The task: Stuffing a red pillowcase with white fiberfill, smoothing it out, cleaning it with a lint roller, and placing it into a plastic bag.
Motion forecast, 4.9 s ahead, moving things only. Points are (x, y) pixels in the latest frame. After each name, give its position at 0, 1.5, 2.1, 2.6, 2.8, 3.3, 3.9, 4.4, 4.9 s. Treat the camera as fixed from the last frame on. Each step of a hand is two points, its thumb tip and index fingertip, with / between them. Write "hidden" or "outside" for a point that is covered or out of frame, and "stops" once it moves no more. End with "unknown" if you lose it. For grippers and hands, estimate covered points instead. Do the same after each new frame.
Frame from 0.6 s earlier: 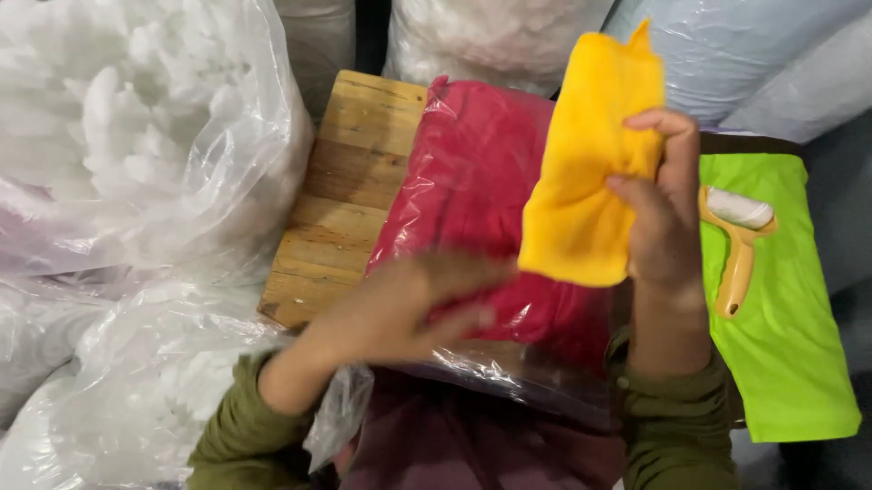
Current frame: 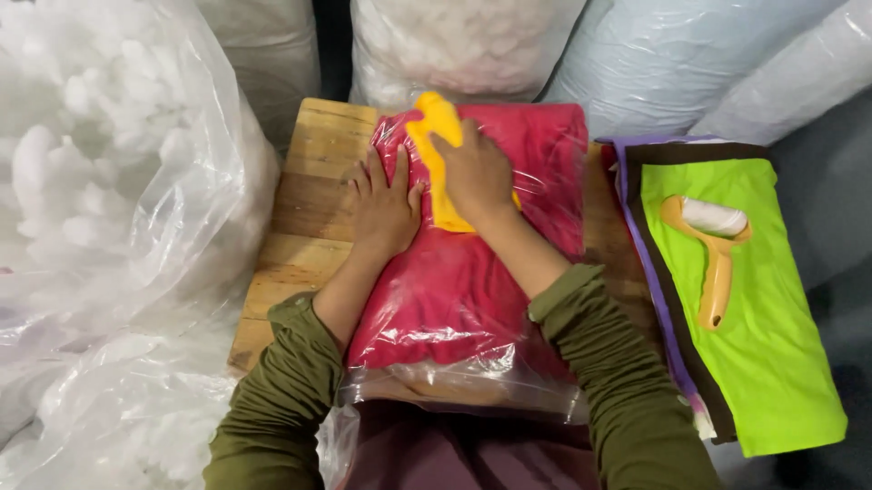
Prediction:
red pillow in clear plastic bag: (470, 252) (470, 252) (470, 252) (470, 252) (475, 256) (439, 288) outside outside outside
folded yellow cloth: (447, 163) (487, 307) (619, 312) (612, 272) (616, 280) (585, 309) stops
left hand: (420, 185)/(402, 152) (470, 323)/(474, 265) (457, 321)/(423, 266) (440, 320)/(403, 264) (383, 285)/(354, 247) (376, 415)/(320, 361) outside outside unknown
right hand: (451, 163)/(437, 142) (496, 320)/(490, 284) (624, 324)/(609, 292) (607, 275)/(596, 254) (601, 291)/(601, 269) (551, 327)/(559, 283) outside outside outside

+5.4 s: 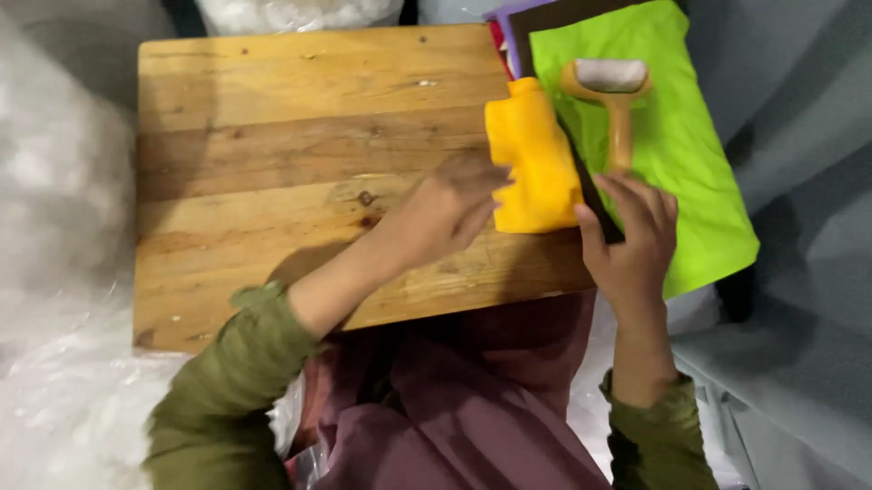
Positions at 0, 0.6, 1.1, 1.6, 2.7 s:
folded yellow cloth: (531, 161) (591, 184) (500, 168) (659, 200) (578, 180)
lint roller with yellow handle: (614, 106) (614, 106) (532, 101) (635, 130) (589, 122)
lime green pillowcase: (654, 150) (654, 150) (611, 150) (570, 149) (273, 156)
stack of pillowcases, brown and purple: (579, 177) (548, 209) (489, 209) (449, 130) (449, 130)
left hand: (497, 209)/(512, 184) (533, 100)/(505, 66) (477, 76)/(470, 78) (520, 78)/(479, 72) (238, 218)/(215, 168)
right hand: (568, 216)/(577, 193) (594, 215)/(630, 160) (514, 200)/(533, 176) (596, 223)/(627, 195) (602, 141)/(600, 163)

